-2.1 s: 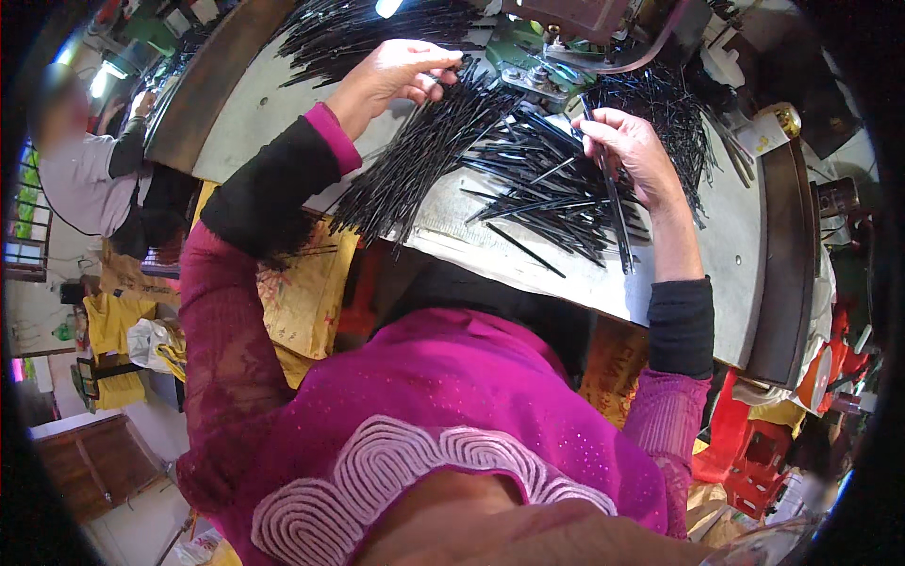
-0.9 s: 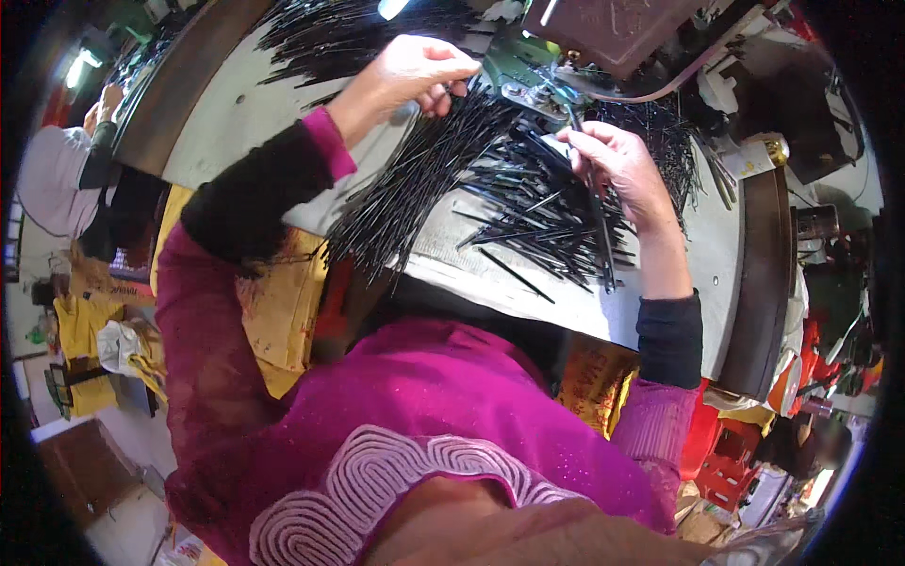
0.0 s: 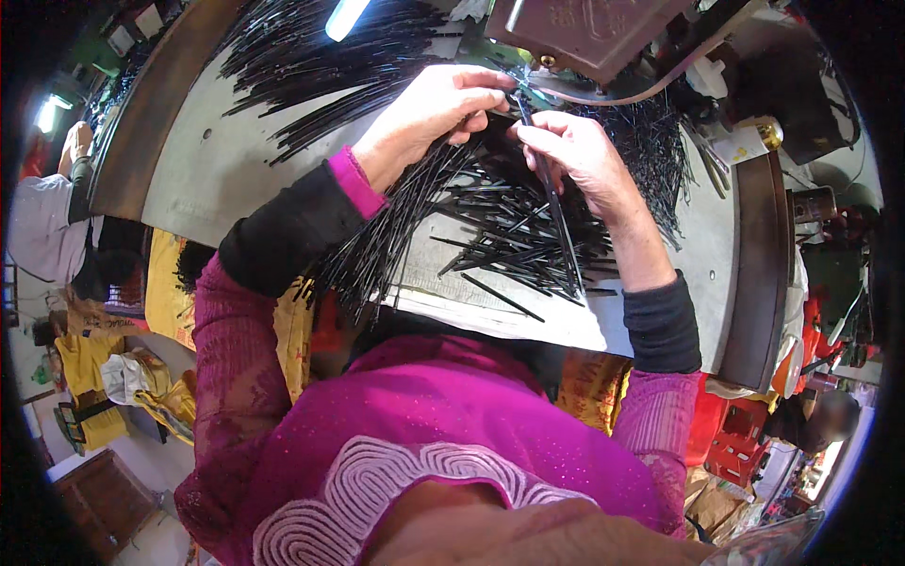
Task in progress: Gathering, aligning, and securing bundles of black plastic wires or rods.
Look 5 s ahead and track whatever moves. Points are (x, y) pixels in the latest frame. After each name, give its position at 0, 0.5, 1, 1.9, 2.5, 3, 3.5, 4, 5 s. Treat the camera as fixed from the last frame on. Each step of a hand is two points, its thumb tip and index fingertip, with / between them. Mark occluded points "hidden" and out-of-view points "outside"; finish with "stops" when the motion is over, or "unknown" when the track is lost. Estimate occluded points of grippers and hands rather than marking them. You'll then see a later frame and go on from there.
folded black rib assembly: (552, 195) (548, 197) (538, 195) (527, 195) (530, 187) (526, 189) (523, 194) (538, 193) (706, 283)
long thin black rod: (441, 177) hidden hidden hidden (469, 173) (465, 186) (468, 191) (472, 192) hidden
left hand: (501, 94)/(511, 86) (510, 100)/(517, 93) (514, 99)/(518, 88) (516, 98)/(506, 112) (518, 96)/(518, 108) (523, 95)/(511, 120) (521, 95)/(506, 125) (521, 96)/(506, 123) (543, 161)/(543, 153)
right hand: (525, 136)/(517, 143) (525, 133)/(530, 156) (525, 122)/(525, 146) (529, 129)/(527, 146) (530, 124)/(526, 125) (528, 112)/(523, 119) (522, 111)/(523, 122) (526, 111)/(524, 123) (720, 232)/(730, 224)

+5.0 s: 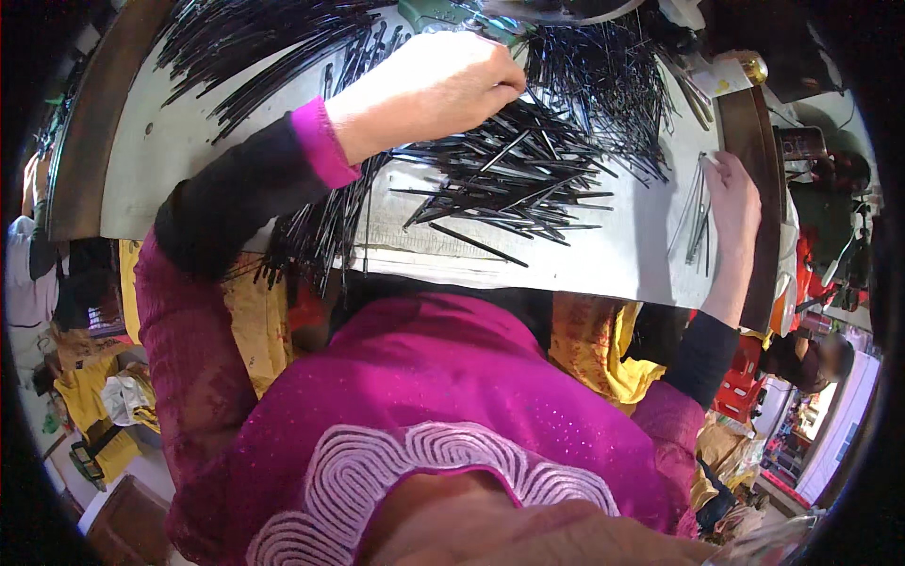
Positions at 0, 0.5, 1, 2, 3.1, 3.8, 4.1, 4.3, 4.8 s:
short black rod: hidden hidden (509, 96) (456, 63) (431, 46) (429, 41) (427, 41) (427, 40) (489, 36)
small black wire link: hidden hidden (583, 107) (512, 62) (497, 47) (496, 49) (499, 48) (496, 48) (529, 42)
left hand: (505, 92)/(504, 84) (517, 99)/(516, 93) (504, 95)/(506, 85) (465, 42)/(472, 54) (455, 22)/(465, 37) (456, 24)/(462, 38) (455, 20)/(461, 35) (457, 22)/(461, 37) (465, 30)/(470, 44)
right hand: (706, 162)/(715, 155) (594, 127)/(596, 121) (610, 123)/(608, 122) (533, 87)/(513, 78) (518, 66)/(500, 62) (517, 71)/(498, 66) (519, 70)/(500, 65) (515, 69)/(498, 63) (560, 48)/(544, 37)

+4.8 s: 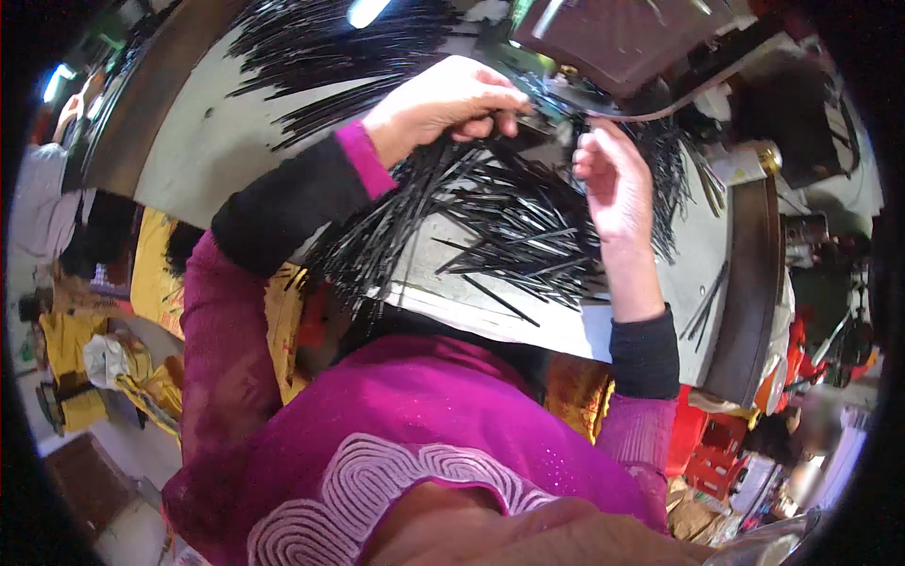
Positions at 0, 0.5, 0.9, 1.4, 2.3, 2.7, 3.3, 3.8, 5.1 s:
short black rod: (544, 113) (562, 155) (555, 165) (556, 162) (578, 143) (594, 196) (563, 209) (570, 207) (560, 203)
small black wire link: (577, 125) hidden hidden hidden hidden hidden (544, 123) stops
long black channel rib: hidden hidden hidden hidden hidden (373, 101) (447, 136) stops
left hand: (527, 106)/(527, 118) (427, 94)/(417, 96) (437, 119)/(442, 102) (459, 147)/(454, 94) (401, 101)/(400, 91) (405, 92)/(421, 72) (496, 108)/(513, 96) (502, 102)/(518, 90) (504, 105)/(519, 94)
right hand: (603, 135)/(590, 122) (613, 134)/(598, 125) (607, 136)/(591, 129) (607, 137)/(590, 130) (634, 140)/(618, 125) (598, 137)/(576, 129) (544, 146)/(525, 141) stops

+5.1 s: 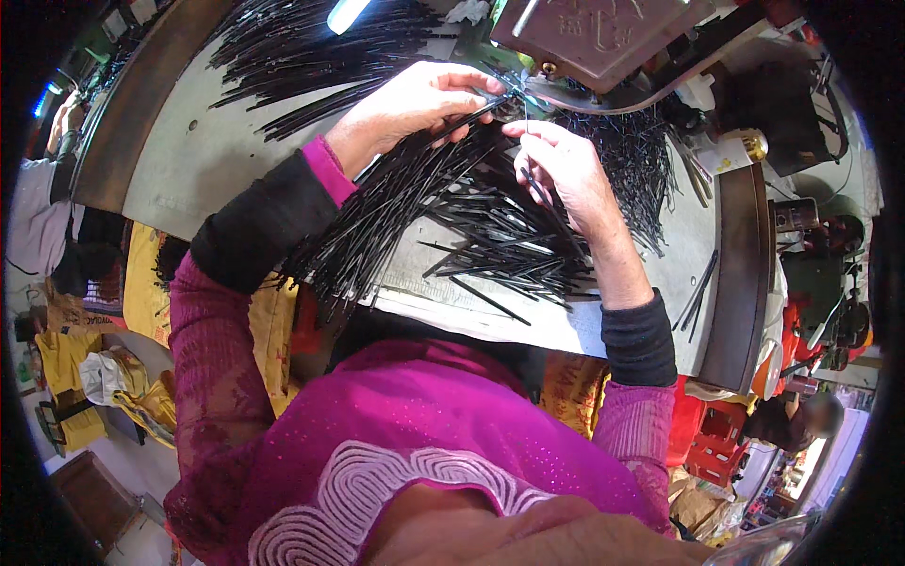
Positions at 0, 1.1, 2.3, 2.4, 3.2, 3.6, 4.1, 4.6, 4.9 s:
short black rod: (546, 201) (546, 197) (559, 202) (563, 193) hidden hidden hidden hidden hidden
long black channel rib: (436, 137) (435, 137) (456, 146) (470, 148) (493, 95) (497, 93) (505, 93) (520, 93) (523, 114)
left hand: (486, 105)/(501, 93) (486, 105)/(498, 96) (501, 120)/(502, 117) (505, 136)/(503, 131) (492, 91)/(480, 107) (491, 88)/(481, 103) (494, 86)/(482, 99) (500, 84)/(488, 94) (493, 95)/(479, 107)
right hand: (527, 140)/(509, 136) (525, 139)/(507, 134) (517, 155)/(508, 154) (529, 143)/(521, 138) (578, 119)/(565, 113) (577, 116)/(567, 113) (577, 115)/(566, 113) (590, 115)/(572, 107) (576, 124)/(571, 117)

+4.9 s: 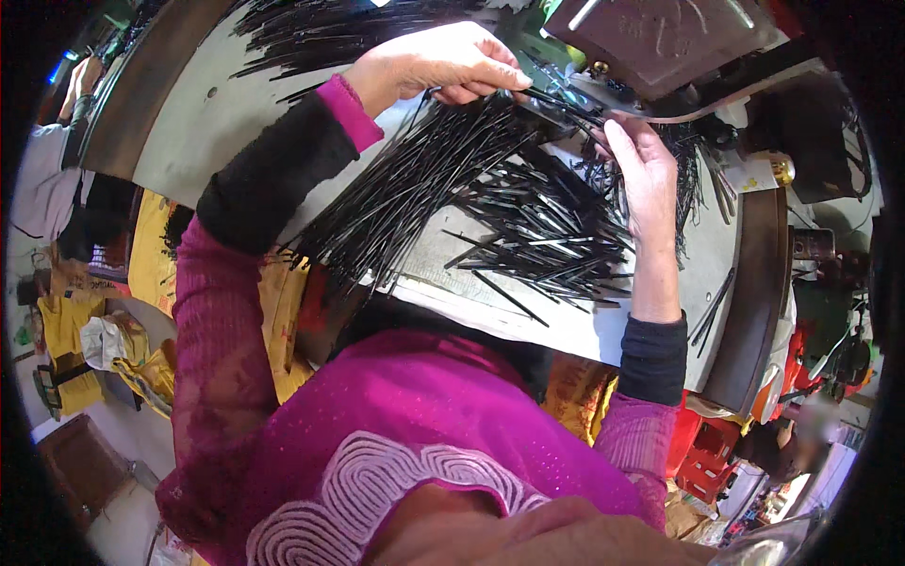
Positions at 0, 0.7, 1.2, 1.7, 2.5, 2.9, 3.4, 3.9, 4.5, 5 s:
long black channel rib: (559, 108) (579, 168) (573, 206) (568, 205) (566, 193) (566, 185) (565, 190) (579, 185) (569, 187) (565, 187)
long thin black rod: hidden hidden hidden (450, 166) (454, 167) (459, 172) (466, 178) (473, 185) (477, 186) (483, 190)
left hand: (530, 84)/(514, 95) (491, 155)/(467, 132) (467, 148)/(455, 134) (536, 85)/(531, 89) (537, 96)/(547, 87) (546, 91)/(551, 80) (543, 92)/(532, 100) (555, 93)/(552, 104) (555, 95)/(538, 119) (555, 95)/(539, 120)
right hand: (611, 123)/(606, 116) (588, 165)/(583, 143) (568, 174)/(551, 151) (554, 181)/(541, 154) (552, 172)/(538, 148) (554, 160)/(541, 141) (556, 157)/(543, 143) (564, 137)/(553, 131) (558, 130)/(549, 124) (555, 129)/(546, 122)

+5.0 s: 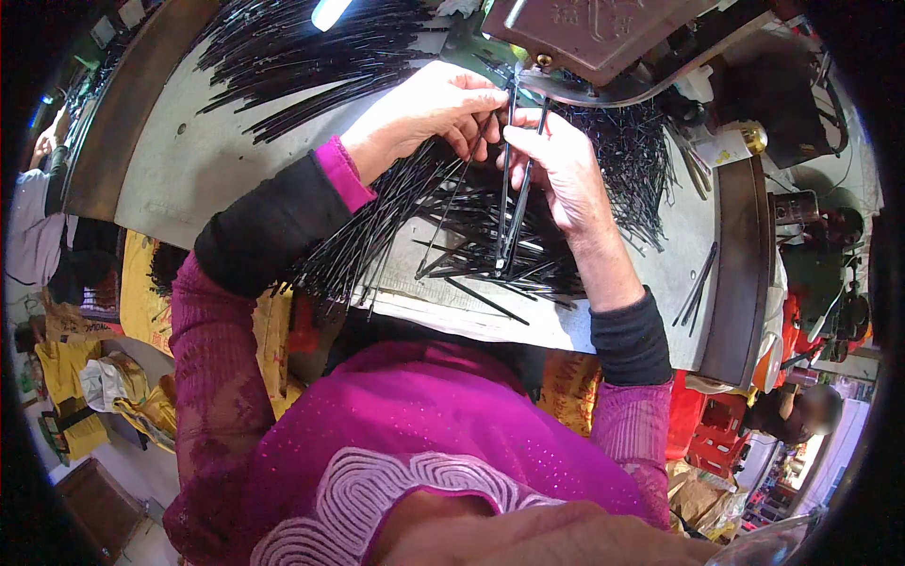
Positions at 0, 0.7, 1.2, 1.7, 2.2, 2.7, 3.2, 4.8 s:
long black channel rib: (515, 187) (530, 198) (666, 262) (702, 279) (702, 279) (702, 279) (702, 279) hidden
short black rod: hidden hidden hidden hidden (543, 154) (544, 141) (498, 132) (449, 118)
small black wire link: hidden hidden hidden hidden (568, 173) (564, 170) (581, 165) (612, 202)
left hand: (511, 96)/(499, 123) (517, 100)/(500, 127) (511, 129)/(500, 134) (519, 170)/(517, 162) (540, 165)/(539, 155) (549, 161)/(550, 155) (507, 123)/(509, 129) (478, 113)/(487, 117)
right hand: (515, 130)/(506, 123) (521, 133)/(512, 126) (668, 208)/(658, 200) (620, 196)/(619, 181) (585, 181)/(582, 170) (580, 183)/(574, 170) (594, 178)/(595, 165) (628, 213)/(623, 208)

